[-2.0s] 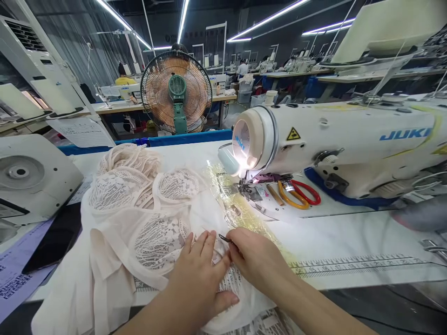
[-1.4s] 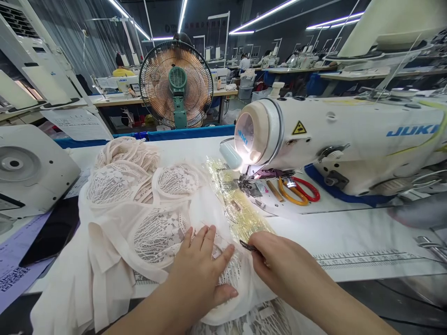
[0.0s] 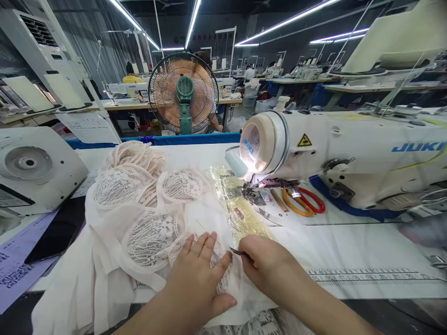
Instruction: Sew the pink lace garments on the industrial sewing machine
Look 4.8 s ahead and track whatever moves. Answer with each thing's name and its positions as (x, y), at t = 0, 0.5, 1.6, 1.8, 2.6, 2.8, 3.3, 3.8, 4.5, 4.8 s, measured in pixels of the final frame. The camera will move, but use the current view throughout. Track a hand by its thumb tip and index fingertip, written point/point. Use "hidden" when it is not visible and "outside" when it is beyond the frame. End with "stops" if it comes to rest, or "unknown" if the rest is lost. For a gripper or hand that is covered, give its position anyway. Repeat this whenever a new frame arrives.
black razor blade: (237, 251) (236, 252) (267, 276) (262, 272) (248, 258) (240, 253) (243, 256) (276, 278) (237, 258) (231, 254)
pale pink lace bra: (180, 248) (178, 248) (177, 249) (179, 254) (179, 252) (177, 252) (178, 251) (173, 251) (163, 250) (161, 248)
left hand: (235, 303)/(230, 253) (235, 302)/(231, 254) (238, 292)/(234, 261) (245, 292)/(241, 259) (240, 290)/(240, 261) (240, 290)/(239, 260) (236, 289)/(240, 260) (225, 280)/(233, 259) (251, 318)/(241, 266) (250, 320)/(240, 268)
right hand: (249, 253)/(245, 263) (249, 253)/(247, 265) (269, 282)/(264, 283) unknown

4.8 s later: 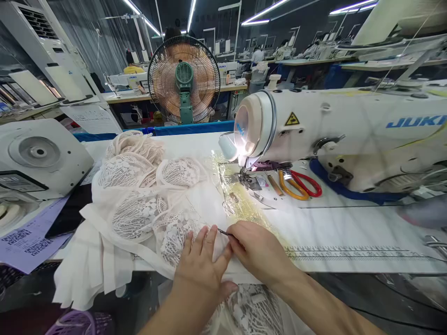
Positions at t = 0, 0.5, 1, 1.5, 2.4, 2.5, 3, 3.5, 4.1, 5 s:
black razor blade: (224, 233) (238, 237) (242, 242) (251, 244) (267, 253) (255, 249) (265, 252) (256, 249) (289, 260) (305, 265)
pale pink lace bra: (161, 227) (161, 226) (160, 229) (165, 229) (165, 229) (166, 229) (165, 229) (164, 228) (165, 227) (169, 225)
left hand: (239, 287)/(232, 245) (235, 283)/(235, 243) (230, 275)/(234, 244) (253, 280)/(238, 248) (242, 271)/(250, 253) (243, 272)/(250, 253) (245, 274)/(250, 253) (262, 291)/(263, 259) (275, 299)/(267, 262) (296, 303)/(286, 268)
right hand: (235, 236)/(231, 244) (249, 240)/(244, 248) (255, 244)/(254, 254) (262, 246)/(259, 256) (279, 257)/(272, 264) (269, 253)/(262, 261) (279, 256)/(274, 265) (269, 252)/(264, 261) (305, 264)/(303, 276) (323, 273)/(318, 282)

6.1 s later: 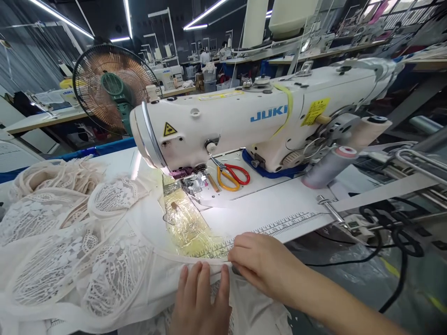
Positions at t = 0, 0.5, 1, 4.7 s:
black razor blade: (228, 261) (248, 235) (255, 186) (255, 186)
pale pink lace bra: (94, 272) (82, 278) (88, 278) (112, 274)
left hand: (222, 293)/(226, 269) (218, 288)/(225, 270) (223, 296)/(222, 279) (180, 291)/(174, 270)
right hand: (237, 260)/(238, 269) (258, 235)/(253, 241) (258, 208)/(255, 207) (176, 252)/(175, 257)

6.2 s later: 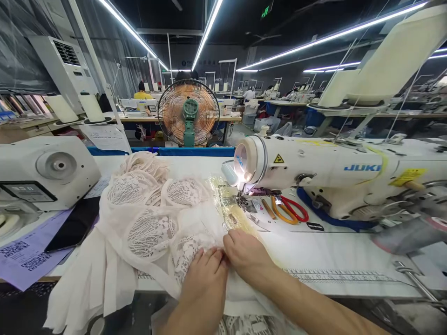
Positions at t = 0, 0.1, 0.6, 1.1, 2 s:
pale pink lace bra: (176, 249) (179, 248) (184, 248) (184, 246) (186, 250)
left hand: (224, 271)/(232, 260) (225, 273)/(232, 263) (228, 281)/(234, 267) (223, 256)/(225, 240) (219, 245)/(220, 234)
right hand: (234, 244)/(230, 249) (246, 232)/(241, 235) (305, 240)/(302, 248) (245, 250)/(242, 246) (293, 328)/(293, 323)

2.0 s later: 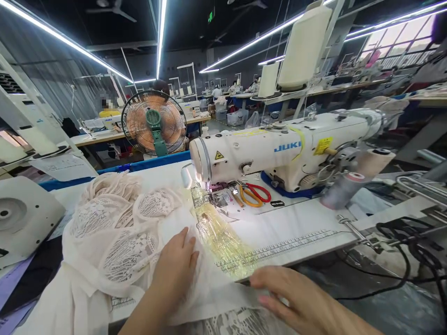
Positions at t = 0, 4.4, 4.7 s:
pale pink lace bra: (157, 265) (189, 229) (186, 230)
left hand: (192, 250)/(194, 238) (170, 250)/(175, 225) (139, 243)/(160, 226)
right hand: (255, 308)/(260, 303) (233, 245)/(226, 232) (234, 242)/(225, 231)

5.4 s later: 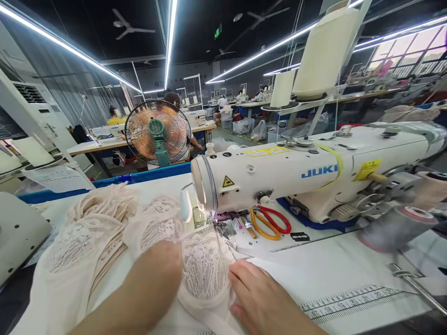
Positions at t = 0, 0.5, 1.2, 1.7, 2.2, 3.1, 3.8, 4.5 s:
pale pink lace bra: (185, 251) (186, 250) (184, 246) (181, 246) (175, 261) (182, 239) stops
left hand: (171, 272)/(173, 277) (226, 292)/(214, 244) (193, 287)/(198, 242) (181, 285)/(198, 255) (175, 296)/(177, 308) (199, 277)/(192, 264) (214, 280)/(212, 240) (213, 276)/(212, 246)
right hand: (228, 300)/(226, 278) (227, 296)/(226, 272) (244, 253)/(238, 258) (252, 234)/(251, 245) (278, 309)/(270, 315) (229, 284)/(216, 270) (223, 281)/(216, 260) (231, 284)/(218, 261)

